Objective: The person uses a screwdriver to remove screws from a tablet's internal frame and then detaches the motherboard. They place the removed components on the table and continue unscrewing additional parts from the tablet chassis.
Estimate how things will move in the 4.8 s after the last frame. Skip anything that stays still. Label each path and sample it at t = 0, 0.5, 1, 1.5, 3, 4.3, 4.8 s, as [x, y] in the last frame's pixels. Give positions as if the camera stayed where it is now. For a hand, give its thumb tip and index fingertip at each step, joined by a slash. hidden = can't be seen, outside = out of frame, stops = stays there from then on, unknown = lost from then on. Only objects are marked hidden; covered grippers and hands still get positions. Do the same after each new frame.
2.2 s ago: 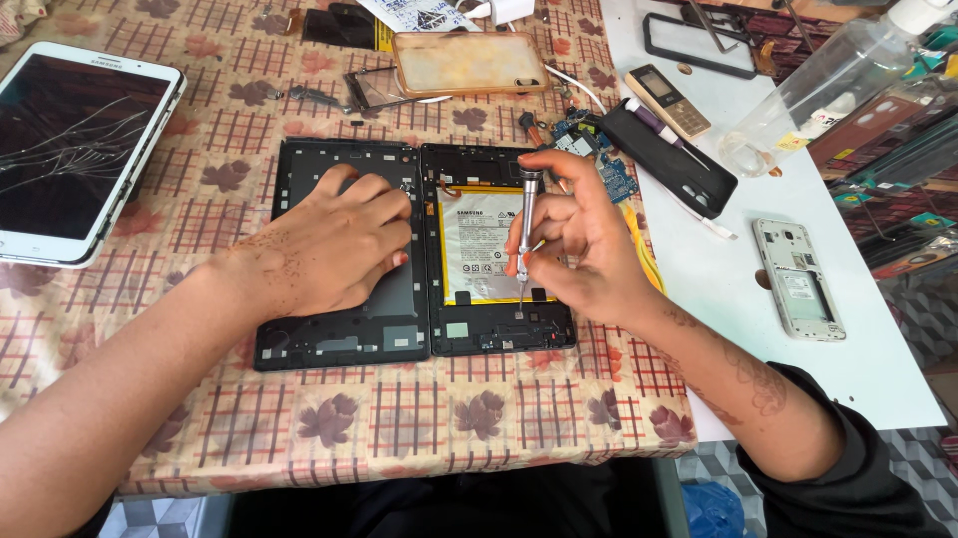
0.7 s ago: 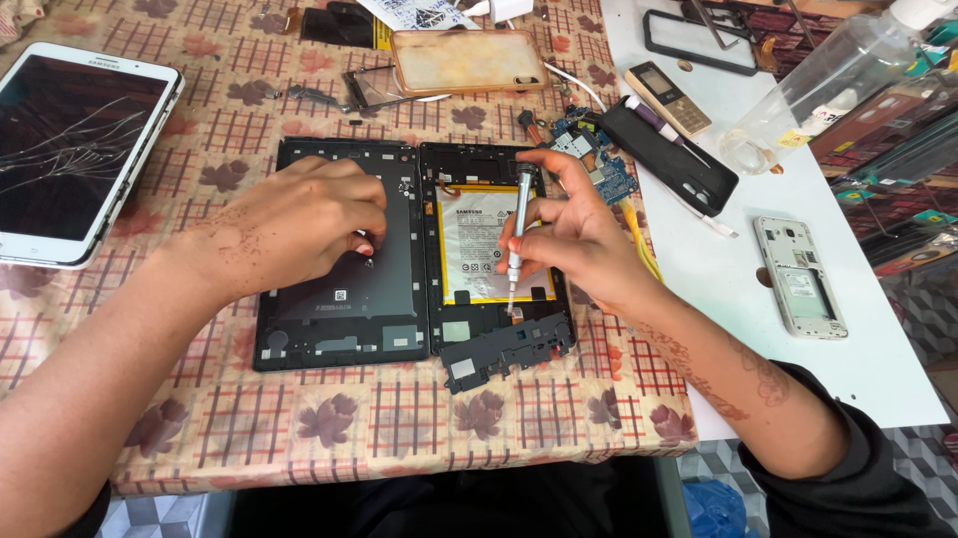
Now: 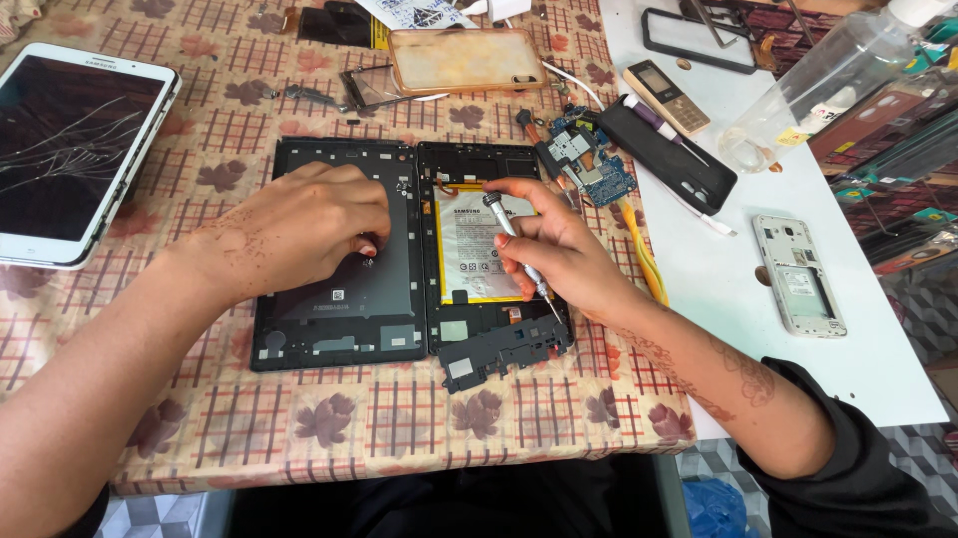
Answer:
silver precision screwdriver: [521, 253] [521, 254] [520, 255] [539, 237] [525, 285] [514, 306] [521, 308]
black plastic speaker cover strip: [506, 351] [506, 351] [506, 351] [506, 351] [409, 292] stops
left hand: [363, 249]/[374, 246] [355, 251]/[376, 254] [344, 248]/[377, 250] [439, 352]/[439, 285] [417, 222]/[423, 220] stops
right hand: [498, 242]/[485, 193] [499, 242]/[485, 196] [498, 243]/[484, 197] [528, 211]/[523, 170] [517, 315]/[476, 280] [527, 323]/[481, 316] [538, 356]/[491, 318]

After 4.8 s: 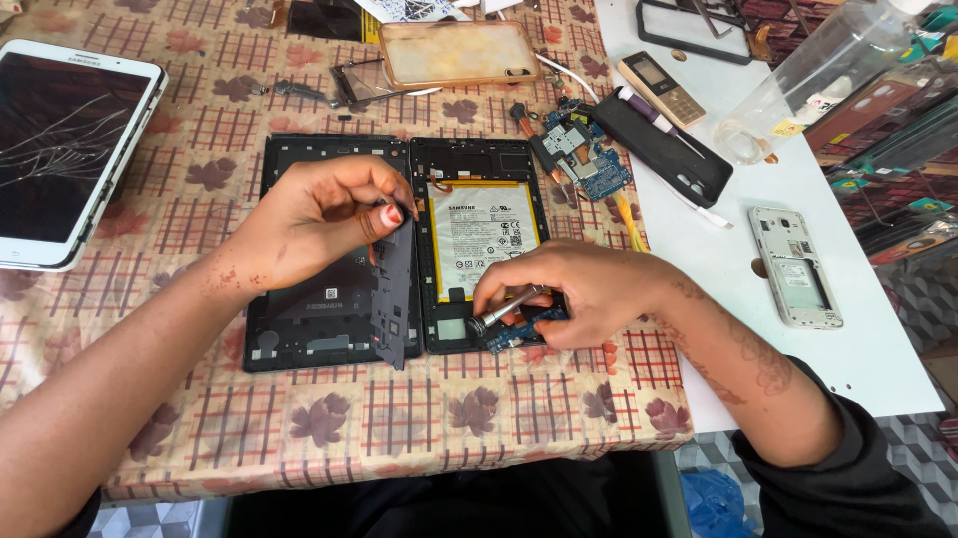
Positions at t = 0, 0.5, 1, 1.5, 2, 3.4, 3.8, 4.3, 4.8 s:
silver precision screwdriver: [513, 303] [515, 305] [507, 311] [513, 305] [505, 314] [667, 191] [656, 174] [620, 280] [600, 267]
black plastic speaker cover strip: [392, 288] [392, 290] [391, 291] [402, 297] [434, 239] [612, 240] [598, 222] [581, 314] [563, 243]
narrow blue circuit board: [521, 333] [518, 335] [516, 337] [519, 336] [508, 336] [647, 215] [656, 223] [630, 292] [604, 292]
tablet chassis with battery: [485, 242] [485, 242] [485, 242] [485, 242] [485, 242] [487, 248] [474, 256] [470, 257] [467, 221]
left hand: [399, 218]/[405, 214] [399, 222]/[408, 218] [398, 221]/[406, 218] [399, 229]/[402, 213] [390, 216]/[396, 170] [434, 376]/[473, 303] [424, 372]/[442, 317] [429, 378]/[467, 294] [442, 331]/[451, 258]
right hand: [531, 351]/[483, 314] [525, 345]/[476, 314] [525, 332]/[479, 316] [521, 345]/[478, 312] [516, 358]/[471, 324] [655, 221]/[648, 218] [641, 206]/[635, 191] [616, 319]/[612, 298] [592, 297]/[585, 262]

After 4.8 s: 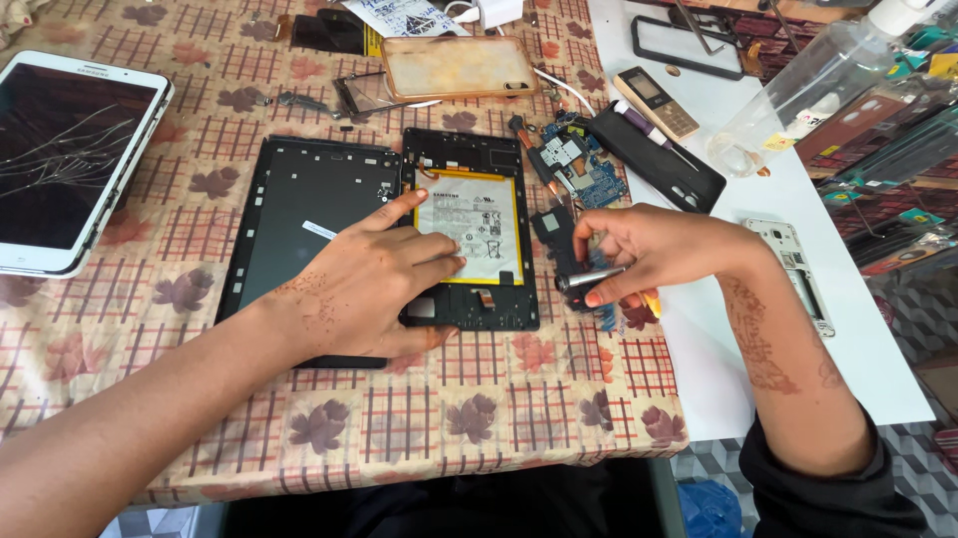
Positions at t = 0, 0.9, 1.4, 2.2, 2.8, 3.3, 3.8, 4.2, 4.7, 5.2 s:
silver precision screwdriver: [599, 275] outside stops
narrow blue circuit board: [603, 299] [556, 311] [556, 311] [556, 311] [556, 311] [556, 316] [593, 281] stops
tablet chassis with battery: [469, 229] [466, 190] stops
blue motherboard: [584, 161] [591, 157] [642, 131] [515, 285] [482, 319] [490, 321] [492, 338] stops
yellow toothbrush: [648, 296] [648, 296] [648, 296] [644, 241] [663, 163] [532, 245] [629, 249] [605, 297] [603, 282] [609, 281]
left hand: [443, 336]/[452, 265] [501, 433]/[567, 375] [582, 421]/[639, 373] [493, 254]/[503, 249] [427, 381]/[436, 347] [441, 371]/[470, 297] [427, 378]/[472, 310] [472, 373]/[491, 342] [471, 369]/[492, 348] [467, 366]/[494, 345]
right hand: [591, 304]/[584, 269] [597, 184]/[617, 152] [642, 136]/[650, 114] [616, 205]/[606, 186] [675, 199]/[662, 204] [548, 324]/[559, 273] [637, 265]/[612, 250] [627, 307]/[600, 283] [617, 306]/[601, 289] [620, 302]/[601, 283]

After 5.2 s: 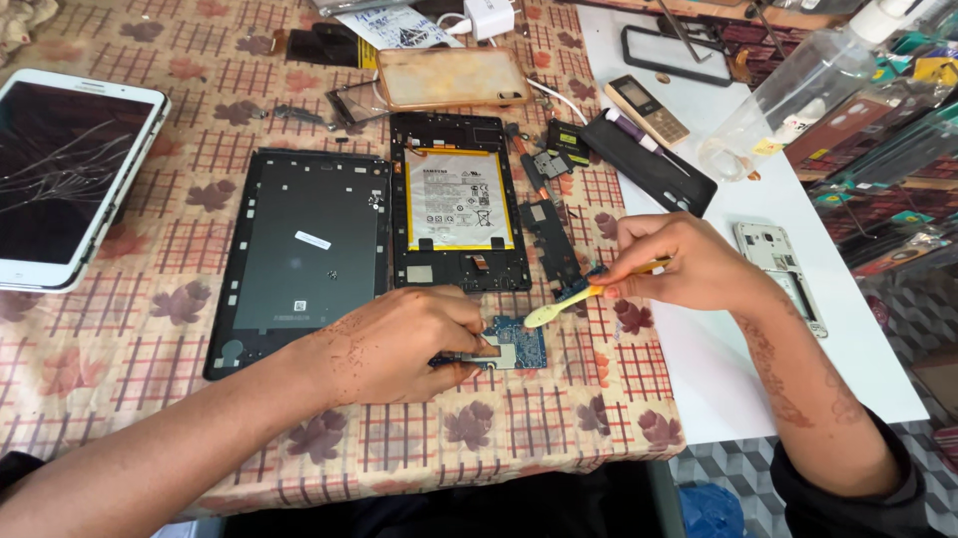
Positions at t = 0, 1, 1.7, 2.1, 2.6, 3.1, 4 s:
yellow toothbrush: [594, 290] [582, 304] [575, 300] [554, 302] [535, 304] [537, 306] [552, 323]
left hand: [461, 377]/[488, 356] [463, 379]/[480, 356] [452, 378]/[470, 321] [462, 378]/[456, 346] [460, 382]/[432, 351] stops
right hand: [611, 311]/[592, 293] [603, 317]/[583, 295] [599, 311]/[579, 291] [582, 314]/[565, 299] [572, 312]/[558, 299] [575, 317]/[561, 302] [586, 328]/[569, 314]

